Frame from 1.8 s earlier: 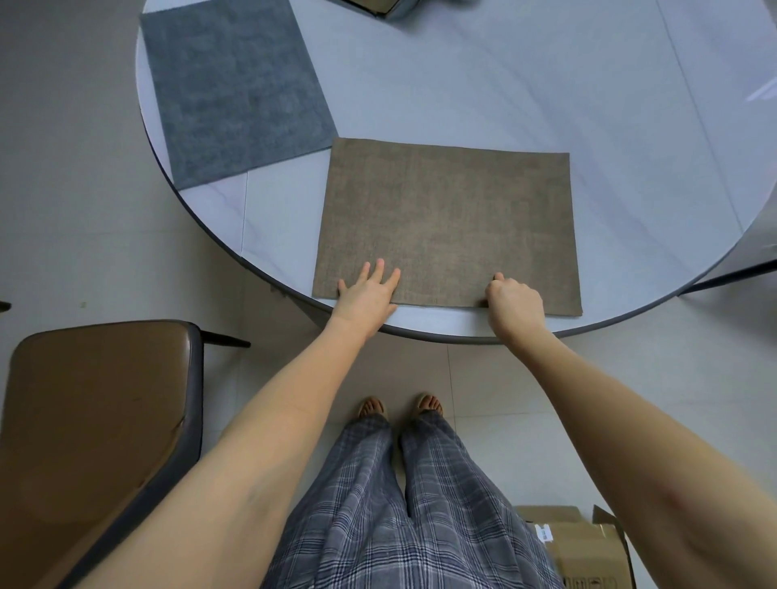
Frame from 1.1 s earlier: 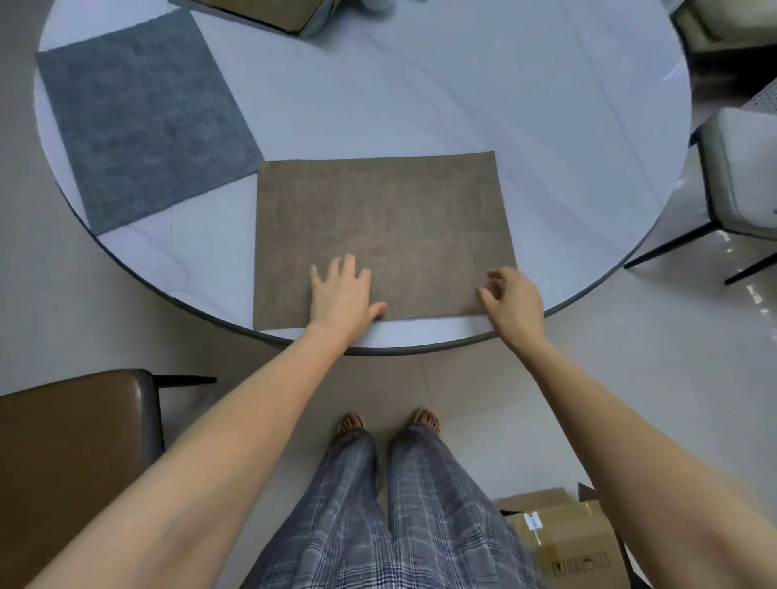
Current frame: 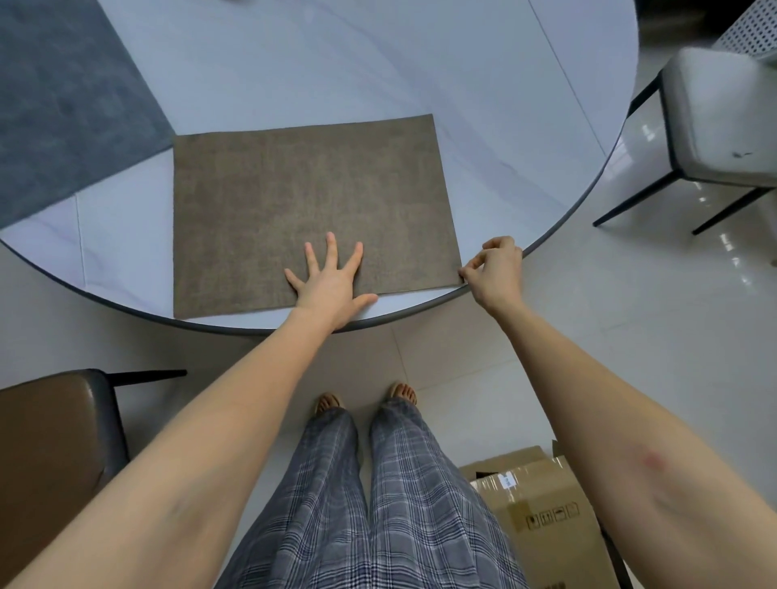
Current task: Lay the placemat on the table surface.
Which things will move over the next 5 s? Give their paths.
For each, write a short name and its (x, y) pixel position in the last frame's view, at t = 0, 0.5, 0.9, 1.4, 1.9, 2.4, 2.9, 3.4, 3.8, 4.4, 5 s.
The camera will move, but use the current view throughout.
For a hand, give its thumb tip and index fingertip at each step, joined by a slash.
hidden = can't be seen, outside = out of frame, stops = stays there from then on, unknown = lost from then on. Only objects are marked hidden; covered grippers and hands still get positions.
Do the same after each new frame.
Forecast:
left hand: (377, 293)/(359, 240) (378, 291)/(358, 241) (309, 251)/(284, 219) (305, 247)/(287, 226) (337, 162)/(319, 132) (334, 160)/(320, 132) (317, 161)/(311, 132) (228, 181)/(201, 151) (224, 269)/(211, 232) (218, 272)/(205, 241) (20, 77)/(13, 80)
right hand: (468, 266)/(471, 274) (468, 267)/(471, 270) (336, 242)/(333, 207) (435, 251)/(446, 218) (375, 150)/(381, 118) (394, 144)/(405, 112) (337, 188)/(350, 156) (275, 230)/(287, 198) (272, 235)/(285, 202) (380, 269)/(402, 242) (197, 60)/(216, 71)

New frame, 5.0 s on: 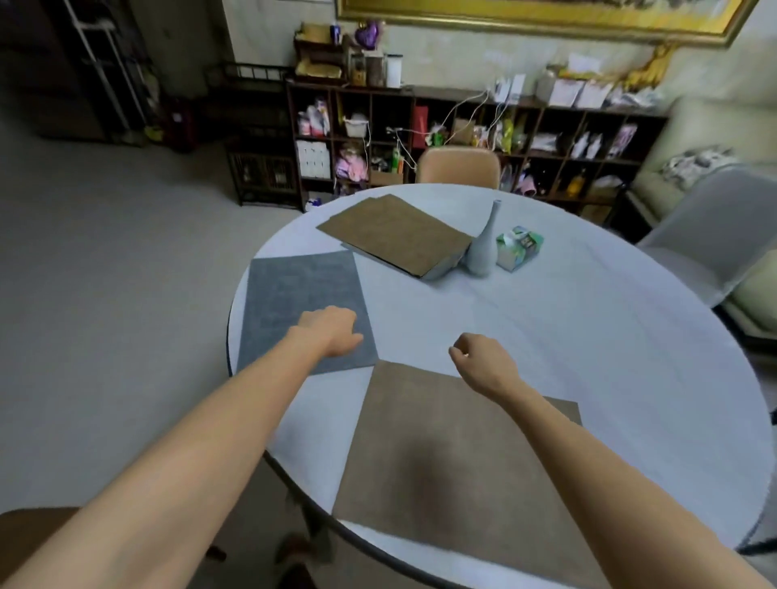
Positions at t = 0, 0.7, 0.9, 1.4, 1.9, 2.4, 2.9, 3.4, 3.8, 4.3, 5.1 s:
brown placemat: (391, 236) (391, 236) (395, 243) (399, 246) (390, 242) (420, 260) (695, 349) (733, 399) (662, 382) (588, 259) (627, 362)
left hand: (360, 332)/(347, 327) (345, 278)/(347, 249) (341, 292)/(347, 260) (341, 294)/(347, 262) (351, 228)/(352, 189) (398, 208)/(397, 215) (729, 311)/(726, 318) outside/(759, 337) (725, 314)/(692, 317) (664, 261)/(655, 248) (703, 414)/(671, 398)
right hand: (455, 347)/(456, 350) (375, 256)/(383, 254) (371, 253)/(378, 250) (383, 250)/(383, 249) (380, 228)/(372, 223) (454, 228)/(450, 224) outside outside outside (758, 270)/(717, 252) (726, 337)/(725, 337)

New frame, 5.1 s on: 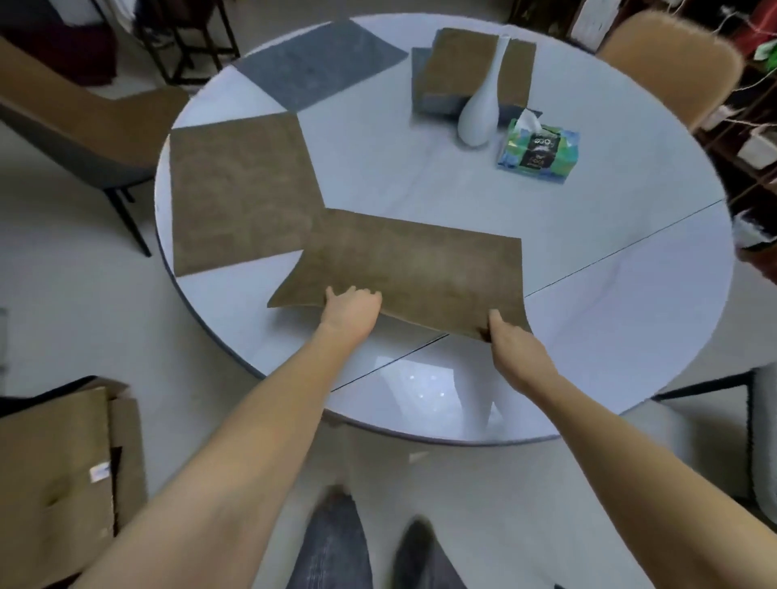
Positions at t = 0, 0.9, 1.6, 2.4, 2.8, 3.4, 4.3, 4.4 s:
brown placemat: (410, 271) (413, 312) (413, 323) (415, 328) (416, 328) (412, 323) stops
left hand: (349, 311)/(369, 298) (377, 377)/(371, 338) (383, 394)/(371, 350) (382, 396)/(371, 351) (383, 397)/(371, 352) (382, 387)/(373, 350) (446, 295)/(437, 265) (444, 296)/(435, 266)
right hand: (505, 341)/(499, 335) (495, 400)/(484, 395) (501, 418)/(488, 409) (501, 433)/(485, 421) (498, 428)/(485, 422) (397, 358)/(407, 328) (448, 293)/(456, 266) (462, 293)/(469, 267)

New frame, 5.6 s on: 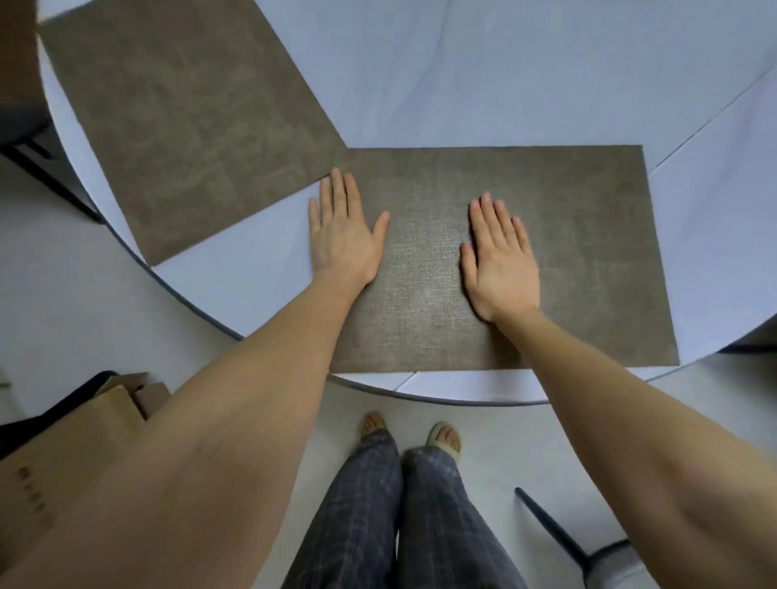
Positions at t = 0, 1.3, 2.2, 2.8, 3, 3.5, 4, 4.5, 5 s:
left hand: (382, 211)/(342, 175) (479, 294)/(450, 274) outside outside outside outside outside outside outside
right hand: (467, 244)/(478, 206) (649, 308)/(648, 318) outside outside outside outside outside outside outside

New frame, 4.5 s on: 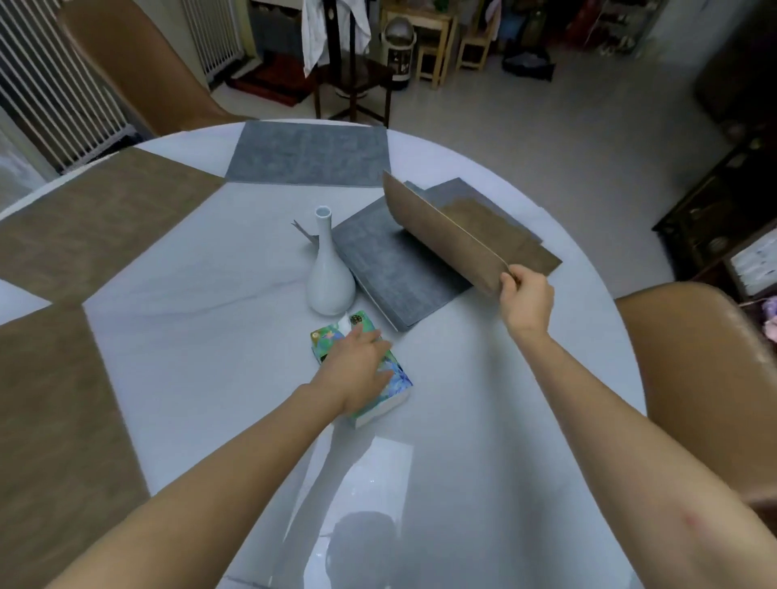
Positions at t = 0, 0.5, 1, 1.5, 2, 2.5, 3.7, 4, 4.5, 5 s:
brown placemat: (467, 237) (465, 462) outside outside outside outside outside outside stops
left hand: (393, 366)/(392, 338) (463, 495)/(453, 493) outside outside outside outside outside outside outside outside
right hand: (510, 280)/(508, 295) outside/(466, 570) outside outside outside outside outside outside outside outside

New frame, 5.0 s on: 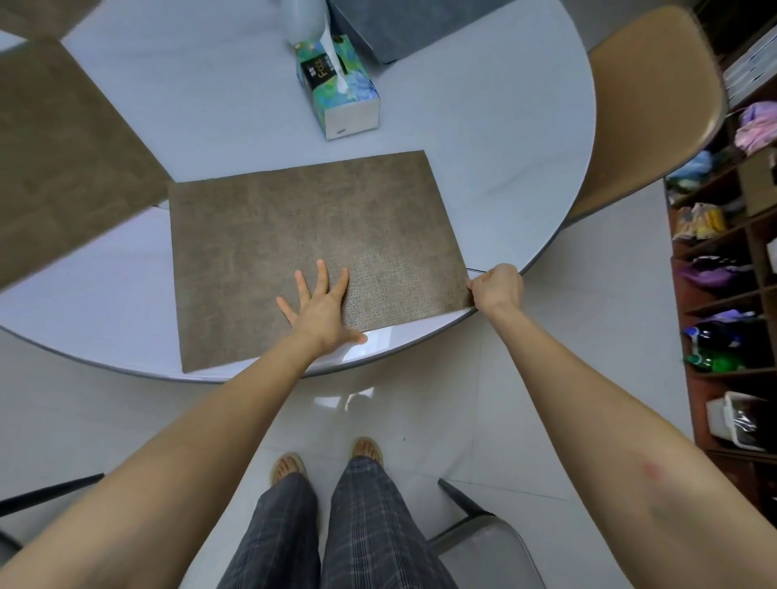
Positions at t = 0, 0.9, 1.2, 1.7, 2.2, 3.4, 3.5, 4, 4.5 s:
left hand: (368, 337)/(345, 264) (292, 299)/(262, 269) (293, 224)/(278, 202) (305, 196)/(283, 167) (305, 196)/(284, 169) (204, 229)/(168, 206) (194, 254)/(156, 229) (192, 331)/(170, 299) (202, 305)/(194, 273)
right hand: (477, 284)/(477, 293) (447, 268)/(467, 238) (370, 207)/(385, 177) (363, 175)/(370, 147) (416, 209)/(436, 183) (262, 204)/(271, 173) (262, 203)/(272, 172) (238, 265)/(244, 231) (249, 274)/(246, 240)

